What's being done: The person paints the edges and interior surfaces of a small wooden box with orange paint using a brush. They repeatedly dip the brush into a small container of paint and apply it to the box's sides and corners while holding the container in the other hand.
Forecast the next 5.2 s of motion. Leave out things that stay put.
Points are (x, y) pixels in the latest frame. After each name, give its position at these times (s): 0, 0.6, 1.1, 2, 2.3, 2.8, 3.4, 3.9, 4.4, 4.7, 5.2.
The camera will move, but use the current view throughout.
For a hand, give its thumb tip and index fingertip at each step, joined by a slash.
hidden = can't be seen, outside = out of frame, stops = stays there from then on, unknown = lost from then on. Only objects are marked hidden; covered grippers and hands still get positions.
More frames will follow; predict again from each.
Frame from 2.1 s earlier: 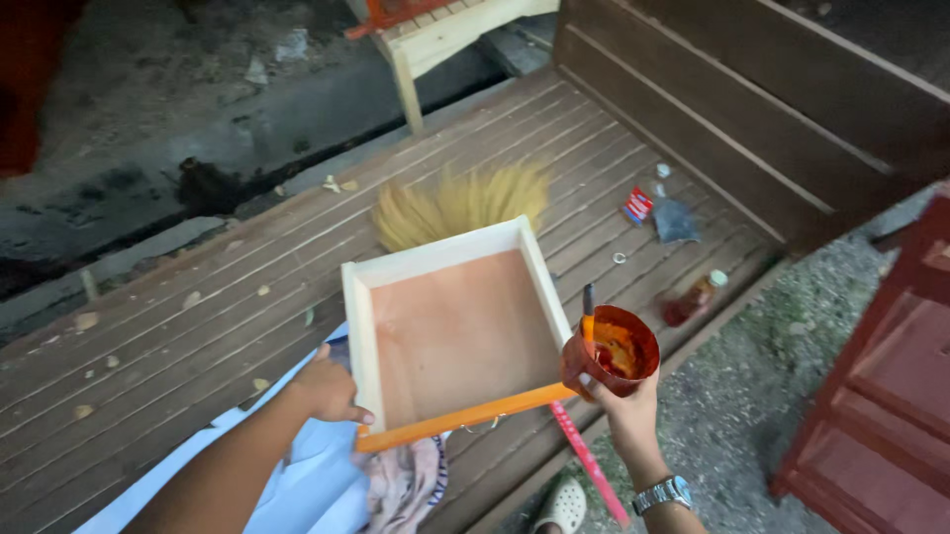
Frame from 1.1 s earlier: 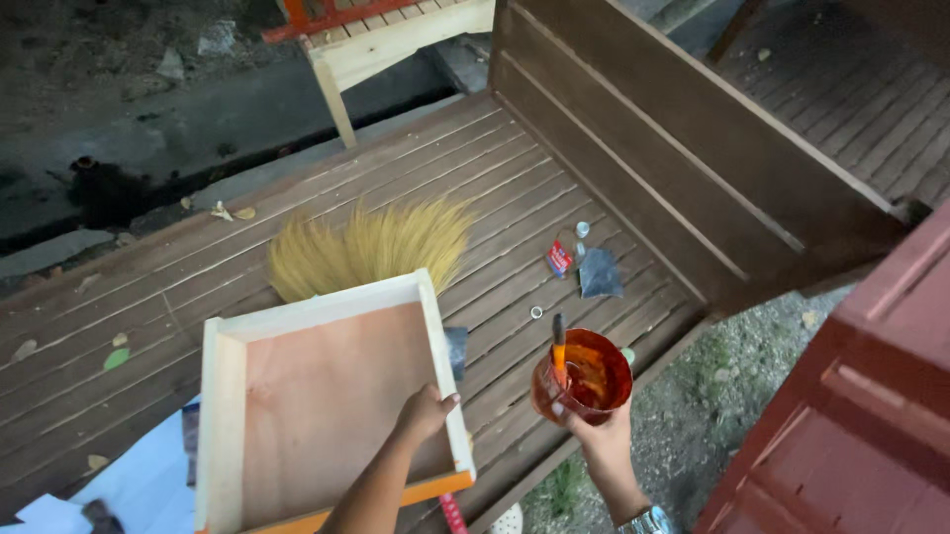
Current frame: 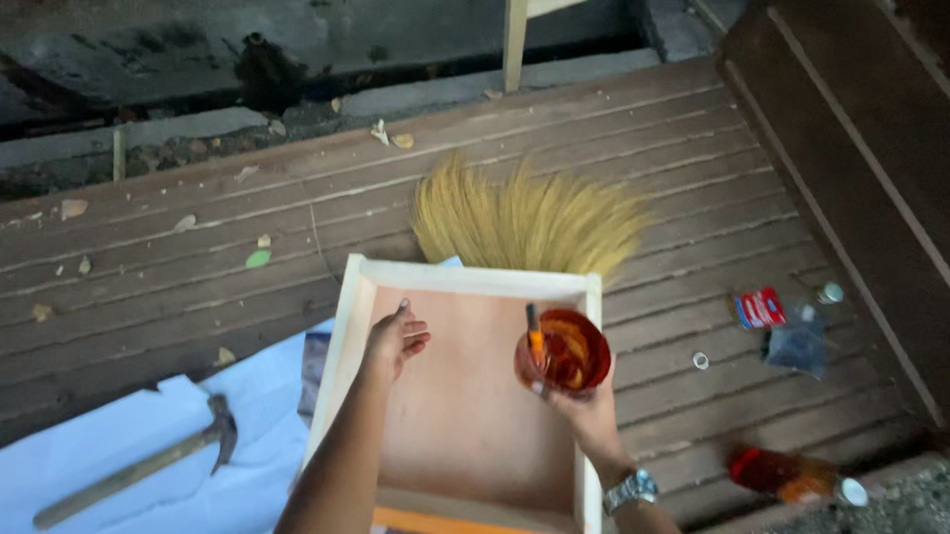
small wooden drawer box: (460, 403) (458, 385) (457, 388) (777, 300) (788, 380) (763, 381) (760, 386) (761, 380) (740, 406) (697, 405) (756, 424)
red paint cup: (564, 356) (567, 345) (624, 363) outside outside outside outside outside outside outside outside
orange-handled paintbrush: (536, 341) (545, 329) (611, 350) outside outside outside outside outside outside outside outside
left hand: (407, 290)/(420, 308) (458, 249)/(456, 254) (456, 265)/(453, 261) (849, 186)/(820, 186) (826, 227)/(808, 253) (785, 240)/(774, 284) (797, 278)/(775, 295) (804, 418)/(783, 419) (818, 293)/(809, 295) (746, 349)/(729, 363) (818, 408)/(798, 425)
right hand: (539, 385)/(580, 334) (538, 370)/(575, 330) (593, 404)/(625, 356) outside outside outside outside outside outside outside outside

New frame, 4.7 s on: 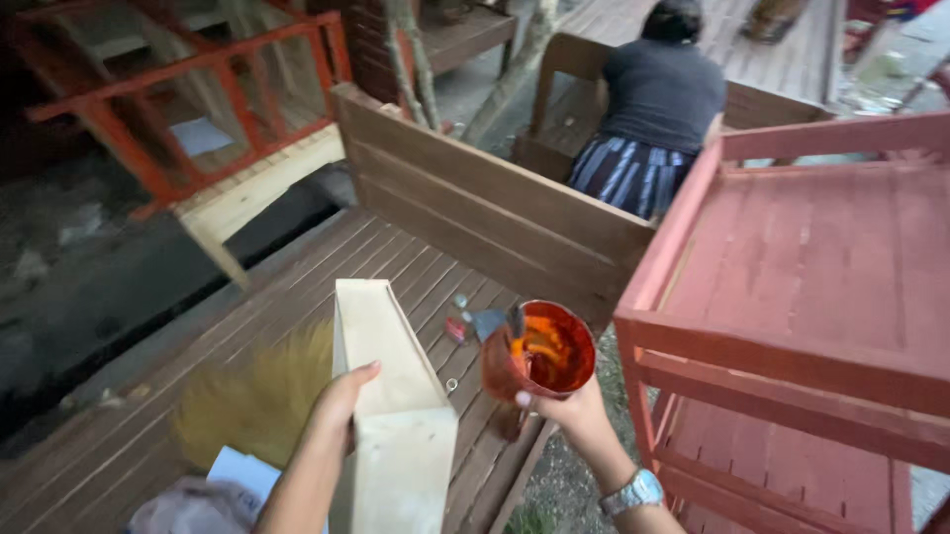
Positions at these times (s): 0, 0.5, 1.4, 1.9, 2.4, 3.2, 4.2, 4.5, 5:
small wooden drawer box: (389, 415) (413, 399) (445, 444) (454, 460) (450, 475) (428, 521) outside stops
red paint cup: (542, 355) (588, 411) (581, 480) outside outside outside outside outside outside
orange-handled paintbrush: (518, 340) (561, 395) (550, 464) (607, 520) outside outside outside outside outside
left hand: (378, 368)/(394, 379) (412, 373)/(429, 386) (453, 481)/(445, 494) (472, 516)/(465, 515) outside/(474, 533) outside outside outside outside
right hand: (523, 398)/(536, 347) (556, 458)/(591, 398) (549, 533)/(590, 453) outside/(645, 510) outside outside outside outside outside

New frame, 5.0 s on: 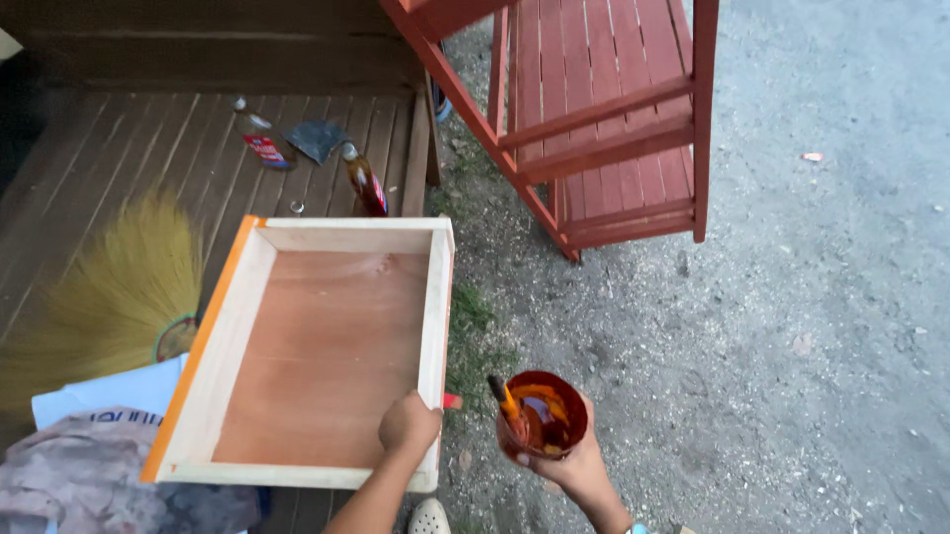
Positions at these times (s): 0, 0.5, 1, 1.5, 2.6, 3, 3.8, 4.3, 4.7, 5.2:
red paint cup: (542, 417) (553, 412) (537, 405) (512, 375) (526, 322) (565, 315) (565, 324) (571, 325) (565, 327) (577, 320)
orange-handled paintbrush: (509, 406) (527, 404) (517, 402) (468, 374) (541, 314) (470, 320) (450, 310) (455, 291) (449, 331) (487, 308)
left hand: (442, 409)/(420, 403) (547, 437)/(534, 373) (540, 420)/(514, 401) (468, 362)/(466, 369) (553, 338)/(550, 332) (480, 369)/(487, 353) (480, 351)/(476, 346) (481, 326)/(482, 323) (470, 370)/(477, 359) (490, 327)/(490, 322)
right hand: (520, 455)/(559, 389) (531, 447)/(564, 387) (516, 440)/(546, 369) (489, 402)/(531, 346) (525, 352)/(528, 306) (556, 342)/(563, 306) (558, 352)/(563, 316) (565, 352)/(567, 318) (560, 356)/(562, 323) (571, 349)/(572, 314)

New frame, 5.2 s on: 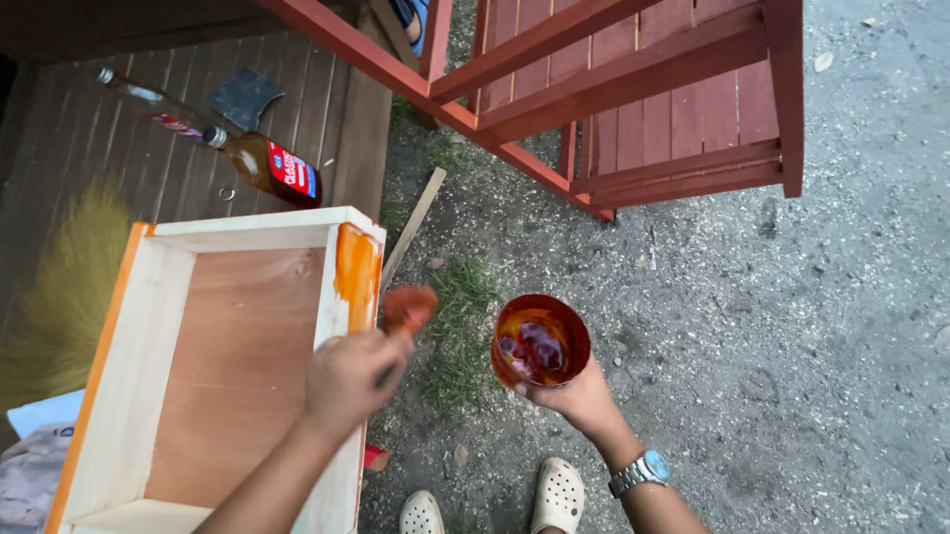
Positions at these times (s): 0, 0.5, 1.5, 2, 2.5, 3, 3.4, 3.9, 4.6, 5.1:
red paint cup: (540, 343) (540, 337) (497, 309) (492, 308) (492, 319) (505, 326) (514, 380) (504, 423) (502, 425) (493, 518)
orange-handled paintbrush: (398, 332) (356, 260) (376, 254) (339, 233) (393, 252) (370, 327) (366, 432) (348, 417) (333, 377) outside
left hand: (401, 361)/(401, 352) (350, 275)/(354, 267) (373, 254)/(376, 253) (327, 231)/(331, 241) (403, 257)/(384, 248) (372, 324)/(359, 336) (371, 433)/(365, 435) (374, 480)/(378, 465) (368, 422)/(364, 409) outside
right hand: (521, 392)/(538, 331) (522, 386)/(539, 324) (482, 355)/(498, 294) (476, 358)/(489, 298) (477, 366)/(492, 304) (490, 376)/(504, 311) (493, 430)/(519, 360) (476, 481)/(507, 403) (479, 485)/(506, 411) outside/(499, 490)

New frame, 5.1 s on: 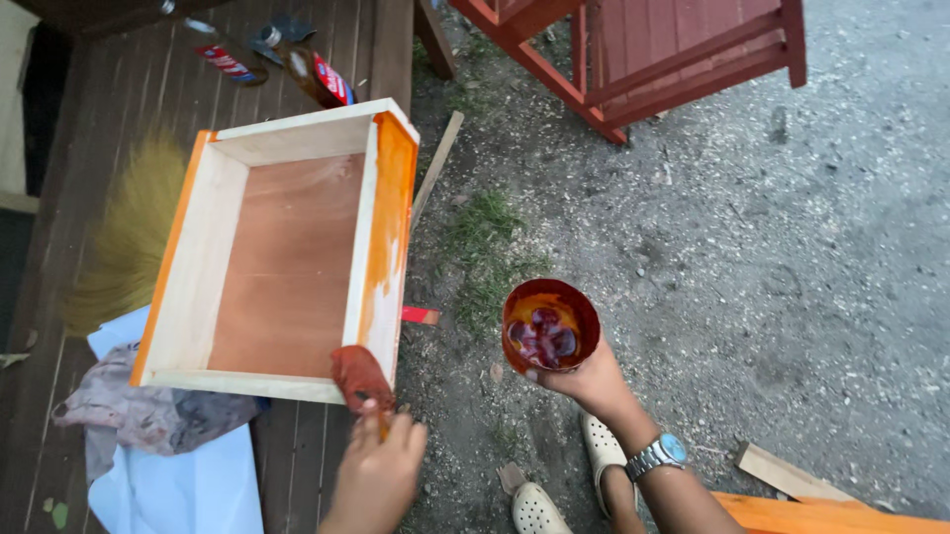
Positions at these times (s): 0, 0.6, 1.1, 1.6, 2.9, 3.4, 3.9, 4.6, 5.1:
red paint cup: (549, 326) (543, 325) (531, 321) (536, 322) (530, 326) (529, 323) (543, 315) (535, 297) (508, 318)
orange-handled paintbrush: (373, 400) (336, 334) (343, 332) (390, 352) (393, 349) (392, 379) (394, 243) (406, 294) (367, 402)
left hand: (408, 444)/(405, 434) (339, 330)/(329, 332) (340, 335)/(328, 333) (400, 346)/(387, 346) (409, 343)/(393, 344) (398, 394)/(392, 391) (401, 237)/(393, 239) (421, 327)/(420, 321) (382, 427)/(379, 416)
right hand: (530, 375)/(553, 308) (527, 374)/(543, 310) (517, 370)/(534, 304) (523, 371)/(539, 307) (520, 375)/(535, 307) (517, 371)/(530, 308) (533, 365)/(548, 297) (523, 347)/(535, 283) (497, 370)/(507, 307)

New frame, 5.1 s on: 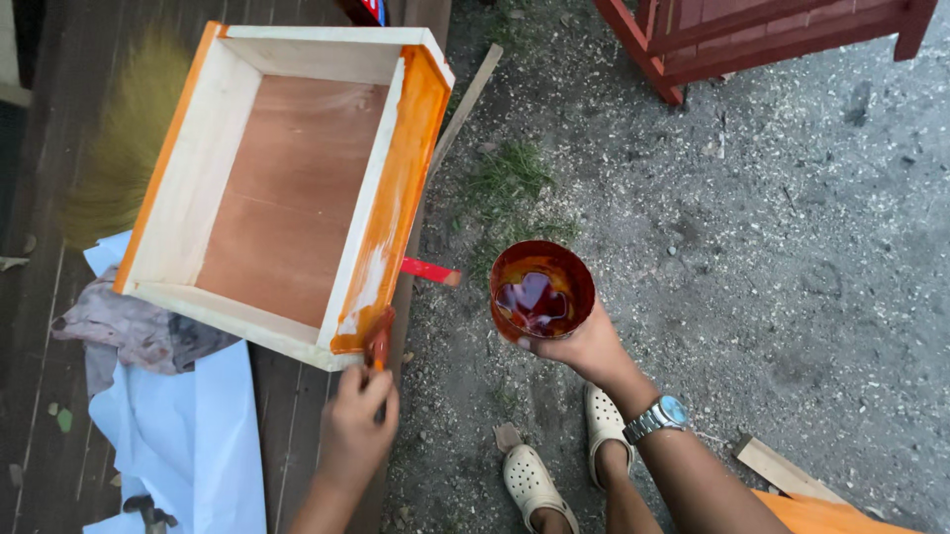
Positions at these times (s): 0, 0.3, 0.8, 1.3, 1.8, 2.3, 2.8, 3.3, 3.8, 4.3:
red paint cup: (542, 291) (545, 283) (564, 257) (566, 237) (549, 237) (545, 248) (489, 281) (481, 295) (495, 284) (478, 281)
orange-handled paintbrush: (378, 360) (397, 260) (439, 121) (405, 223) (377, 353) (408, 346) (361, 354) (391, 286) (391, 301) (390, 327)
left hand: (392, 388)/(390, 377) (403, 258)/(396, 254) (449, 126)/(445, 114) (411, 225)/(412, 207) (374, 414)/(393, 377) (456, 390)/(421, 354) (388, 427)/(368, 379) (416, 348)/(396, 304) (426, 368)/(401, 327) (426, 385)/(398, 347)
right hand: (524, 347)/(541, 277) (526, 339)/(545, 268) (550, 309)/(567, 239) (552, 288)/(571, 219) (530, 288)/(549, 225) (529, 301)/(544, 231) (480, 335)/(494, 254) (477, 352)/(492, 263) (489, 341)/(508, 257) (470, 337)/(489, 254)

